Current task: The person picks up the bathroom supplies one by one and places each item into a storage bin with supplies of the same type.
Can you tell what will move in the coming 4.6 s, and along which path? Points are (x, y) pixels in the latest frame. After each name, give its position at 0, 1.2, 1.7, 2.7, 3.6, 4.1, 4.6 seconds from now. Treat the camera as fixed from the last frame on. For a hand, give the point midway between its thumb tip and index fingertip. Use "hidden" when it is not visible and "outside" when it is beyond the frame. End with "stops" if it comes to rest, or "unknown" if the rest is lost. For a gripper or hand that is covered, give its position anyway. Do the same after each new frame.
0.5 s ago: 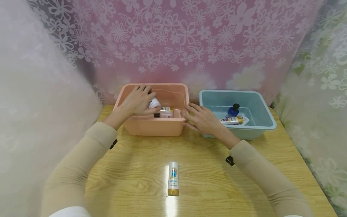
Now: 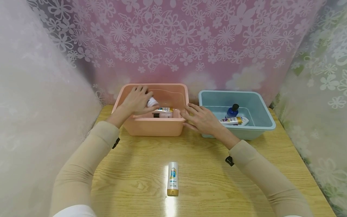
pale pink bottle with black cap: (151, 101) (150, 107) hidden hidden hidden (143, 115) (143, 115)
left hand: (159, 103) (157, 108) (159, 104) (162, 108) (169, 121) (175, 134) (178, 149)

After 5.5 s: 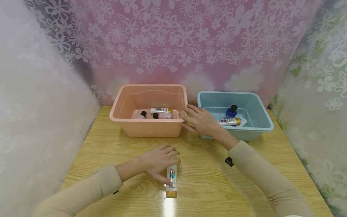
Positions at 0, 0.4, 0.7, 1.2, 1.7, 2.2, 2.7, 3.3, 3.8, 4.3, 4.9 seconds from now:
white shampoo bottle with gold cap: (171, 180) (171, 180) (171, 180) (172, 181) (172, 181) (171, 181) (169, 178) (168, 173) (167, 164) (166, 159) (164, 154)
left hand: (180, 172) (181, 179) (181, 184) (179, 188) (177, 188) (177, 187) (176, 184) (175, 178) (174, 169) (173, 163) (171, 159)

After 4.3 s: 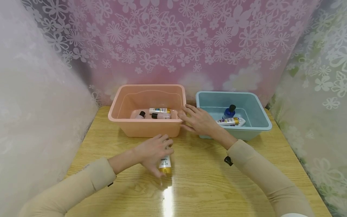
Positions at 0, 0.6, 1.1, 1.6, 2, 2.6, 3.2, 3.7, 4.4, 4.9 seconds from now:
white shampoo bottle with gold cap: (165, 159) (163, 154) (160, 142) (157, 133) (156, 126) (155, 117) (156, 108) (154, 105) (154, 104) (157, 111)
left hand: (172, 163) (170, 159) (167, 147) (164, 136) (163, 130) (164, 117) (164, 110) (162, 106) (160, 104) (160, 101)

